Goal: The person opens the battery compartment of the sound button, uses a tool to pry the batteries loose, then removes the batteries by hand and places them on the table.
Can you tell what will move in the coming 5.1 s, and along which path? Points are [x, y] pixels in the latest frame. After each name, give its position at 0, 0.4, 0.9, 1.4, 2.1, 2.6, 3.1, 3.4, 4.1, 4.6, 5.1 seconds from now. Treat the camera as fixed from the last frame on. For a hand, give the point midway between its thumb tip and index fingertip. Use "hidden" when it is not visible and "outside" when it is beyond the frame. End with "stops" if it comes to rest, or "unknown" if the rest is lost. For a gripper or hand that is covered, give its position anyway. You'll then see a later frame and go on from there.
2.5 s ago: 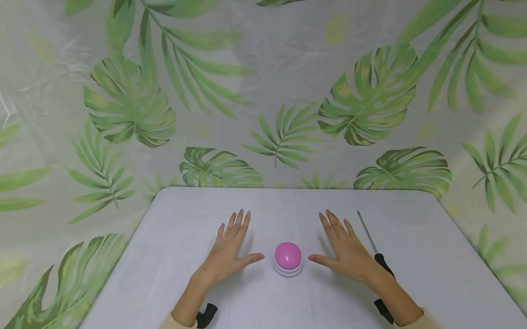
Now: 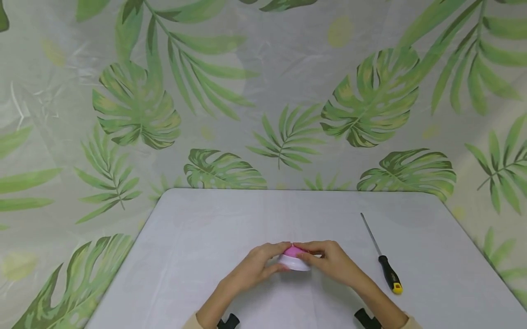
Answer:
pink and white sound button: [294, 258] [293, 254] [286, 256] [285, 255] [287, 245] [290, 250] [290, 247] [292, 250] [293, 246] [296, 245] [291, 244]
white battery cover: hidden hidden hidden [292, 247] [293, 238] [298, 244] [301, 245] [302, 251] [300, 252] [301, 255] [292, 253]
left hand: [294, 255] [291, 247] [285, 238] [283, 234] [285, 236] [287, 246] [287, 244] stops
right hand: [298, 249] [300, 244] [298, 244] [298, 238] [294, 245] [297, 249] [298, 248] [298, 249] [298, 248] stops

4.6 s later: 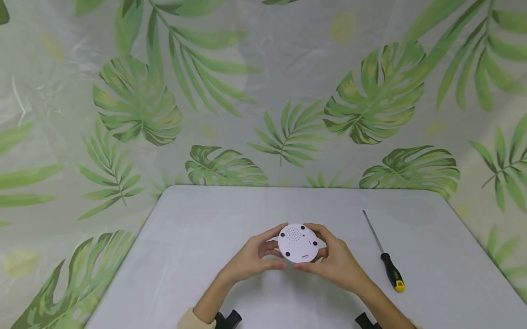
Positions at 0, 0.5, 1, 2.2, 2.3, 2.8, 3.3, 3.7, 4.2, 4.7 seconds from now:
pink and white sound button: [298, 243] [294, 242] [293, 245] [288, 241] [288, 241] [287, 240] [287, 239] [288, 240] [282, 239] [281, 238]
white battery cover: [303, 252] [294, 251] [292, 252] [287, 246] [287, 246] [286, 245] [288, 246] [290, 249] [321, 220] hidden
right hand: [301, 245] [301, 243] [298, 243] [295, 244] [293, 246] [295, 246] [293, 247] [294, 251] [325, 222] [355, 209]

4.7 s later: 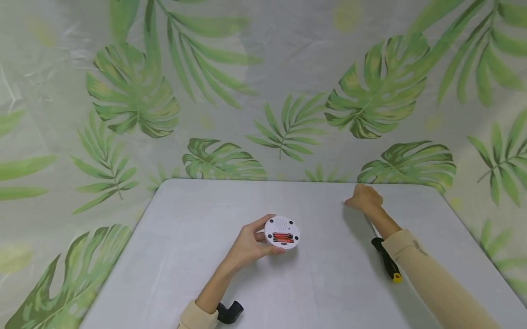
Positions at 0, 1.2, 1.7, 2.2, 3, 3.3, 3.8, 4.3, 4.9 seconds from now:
pink and white sound button: [282, 233] [280, 241] [281, 241] [281, 242] stops
black and yellow screwdriver: [376, 239] [376, 239] [386, 246] [398, 234] [348, 236] [341, 234] [336, 228] [339, 231] [340, 243]
right hand: [353, 204] [389, 239] [392, 267] [406, 249] [367, 235] [358, 231] [345, 227] [344, 229] [349, 242]

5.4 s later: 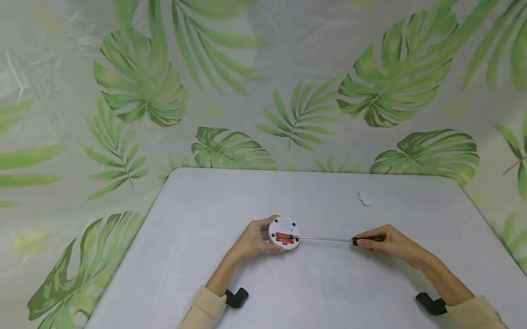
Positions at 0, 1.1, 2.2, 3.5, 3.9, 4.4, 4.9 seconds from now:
right hand: [361, 239] [362, 239] [366, 235] [352, 228] [357, 235] [360, 244] [361, 250]

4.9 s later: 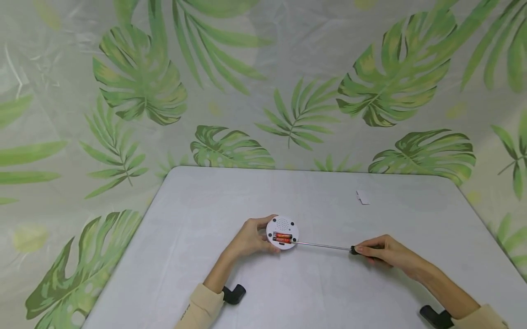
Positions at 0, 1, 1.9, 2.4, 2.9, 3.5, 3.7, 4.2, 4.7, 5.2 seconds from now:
black and yellow screwdriver: [345, 249] [342, 242] [343, 240] [372, 225] [426, 209] [429, 214] [424, 221] [414, 232] stops
right hand: [359, 248] [355, 250] [357, 248] [378, 235] [423, 220] [429, 227] [423, 234] [414, 247] [415, 247] [371, 210]

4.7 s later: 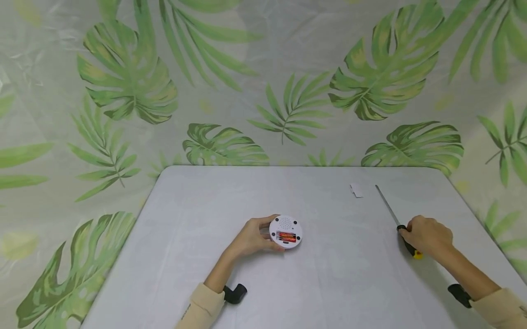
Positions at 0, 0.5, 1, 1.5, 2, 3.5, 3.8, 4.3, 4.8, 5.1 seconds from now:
red battery: [287, 234] [287, 234] [288, 234] [288, 234] [308, 227] hidden hidden [415, 190] stops
right hand: [407, 238] [365, 203] [300, 232] [299, 234] [317, 225] unknown

